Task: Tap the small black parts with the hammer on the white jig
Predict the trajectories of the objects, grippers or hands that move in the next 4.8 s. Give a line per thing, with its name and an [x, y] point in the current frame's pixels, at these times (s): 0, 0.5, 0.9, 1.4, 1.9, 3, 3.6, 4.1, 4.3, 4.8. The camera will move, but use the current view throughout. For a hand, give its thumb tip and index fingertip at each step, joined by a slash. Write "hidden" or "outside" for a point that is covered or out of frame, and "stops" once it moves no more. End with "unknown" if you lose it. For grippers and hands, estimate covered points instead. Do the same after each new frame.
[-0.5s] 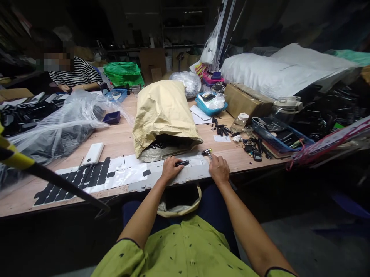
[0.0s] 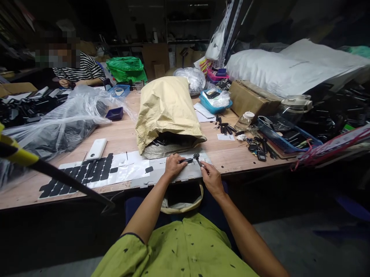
small hammer: [198, 160] [197, 158] [201, 158] [212, 153] [212, 152] [211, 152] [211, 153] [198, 160] stops
small black part: hidden hidden hidden hidden hidden [180, 159] [186, 161] stops
left hand: [186, 162]/[187, 160] [187, 162]/[188, 160] [188, 163]/[188, 160] [188, 171]/[188, 167] [178, 174]/[178, 170] [179, 161]/[179, 159] [186, 163]/[187, 160] stops
right hand: [203, 167]/[198, 161] [200, 166]/[195, 160] [205, 164]/[201, 159] [216, 159]/[214, 154] [216, 159]/[214, 154] [214, 159]/[213, 154] [215, 160]/[211, 155] [202, 167]/[196, 161] stops

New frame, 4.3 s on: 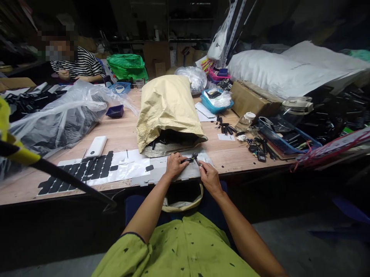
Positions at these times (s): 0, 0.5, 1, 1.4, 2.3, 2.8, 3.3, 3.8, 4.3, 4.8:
small hammer: [196, 159] [197, 159] [213, 152] [212, 152] [212, 153] [212, 152] [198, 158] [194, 157] [216, 152] [217, 151]
small black part: hidden hidden hidden hidden [162, 149] [186, 159] [187, 159] [188, 159] [189, 160] [187, 174]
left hand: [188, 162]/[188, 159] [189, 162]/[189, 159] [188, 164]/[188, 160] [181, 195]/[184, 187] [163, 151]/[162, 150] [186, 161]/[187, 159] [187, 161]/[188, 158] [189, 162]/[189, 159] [189, 162]/[190, 159] [188, 177]/[189, 173]
right hand: [201, 166]/[195, 161] [202, 165]/[197, 160] [217, 159]/[215, 154] [216, 159]/[215, 154] [215, 159]/[214, 154] [216, 159]/[214, 154] [203, 166]/[197, 160] [198, 165]/[193, 159] [219, 159]/[216, 154] [220, 158]/[218, 153]

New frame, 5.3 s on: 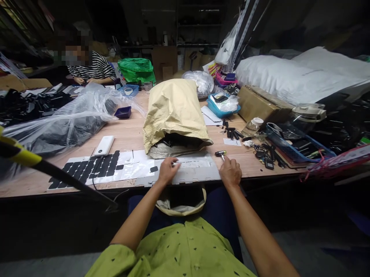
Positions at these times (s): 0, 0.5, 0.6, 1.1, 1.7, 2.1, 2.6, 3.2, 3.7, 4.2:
small hammer: [222, 156] [221, 156] [221, 156] [221, 155] [219, 156] [202, 161] [197, 163] [222, 156] stops
small black part: hidden hidden hidden [177, 157] [190, 163] [192, 163] [191, 162] [193, 163] [187, 192] hidden
left hand: [179, 164]/[179, 162] [168, 142]/[162, 142] [168, 143]/[162, 143] [176, 160]/[177, 157] [190, 165]/[191, 161] [191, 165]/[192, 162] [192, 165]/[193, 162] [193, 166]/[194, 163] [185, 196]/[188, 190] [162, 149]/[161, 150]
right hand: [224, 163]/[223, 158] [224, 163]/[223, 158] [224, 163]/[223, 158] [222, 163]/[223, 157] [222, 164]/[219, 158] [205, 170]/[201, 163] [201, 170]/[195, 163] [225, 163]/[223, 158] stops

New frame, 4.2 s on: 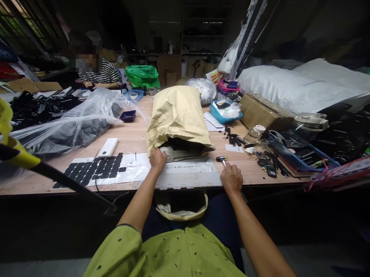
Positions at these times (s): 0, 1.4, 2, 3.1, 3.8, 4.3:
small hammer: [223, 161] [224, 162] [202, 169] [221, 161] stops
left hand: [164, 153]/[163, 154] [192, 171]/[193, 168] [193, 171]/[194, 168] [194, 177]/[194, 173] [181, 165]/[181, 161] [171, 141]/[170, 143]
right hand: [226, 168]/[225, 164] [226, 170]/[223, 165] [208, 177]/[202, 170] [225, 168]/[222, 164] stops

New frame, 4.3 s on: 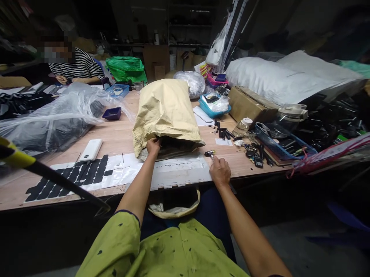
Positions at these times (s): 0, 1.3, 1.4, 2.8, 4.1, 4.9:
small hammer: [211, 155] [210, 154] [210, 155] [194, 165] [214, 156] [214, 156]
left hand: [161, 139]/[160, 141] [179, 168]/[180, 164] [182, 167]/[182, 164] [186, 168]/[187, 165] [176, 182]/[178, 178] [176, 157]/[177, 153]
right hand: [214, 163]/[213, 157] [212, 162]/[212, 156] [213, 162]/[212, 156] [201, 173]/[195, 166] [217, 163]/[216, 157] [216, 163]/[216, 157]

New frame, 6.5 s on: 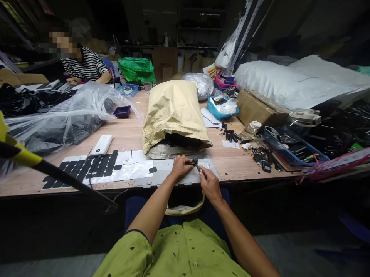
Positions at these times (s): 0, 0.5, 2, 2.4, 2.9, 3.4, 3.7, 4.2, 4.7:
small hammer: [197, 165] [220, 158] [219, 158] [219, 158] [219, 158] [202, 162] [199, 164] [203, 164] [223, 159]
small black part: hidden hidden hidden [168, 148] [186, 164] [189, 164] [190, 164] [191, 164] [192, 168]
left hand: [192, 166]/[193, 163] [193, 167]/[193, 165] [172, 140]/[171, 137] [172, 152]/[171, 148] [185, 166]/[186, 164] [188, 167]/[190, 164] [189, 167]/[191, 164] [190, 167]/[191, 164] [192, 171]/[192, 167]
right hand: [201, 172]/[196, 166] [224, 165]/[222, 160] [222, 165]/[221, 160] [221, 165]/[220, 160] [221, 165]/[220, 159] [207, 170]/[202, 164] [204, 172]/[198, 166] [208, 171]/[203, 165] [226, 165]/[224, 160]

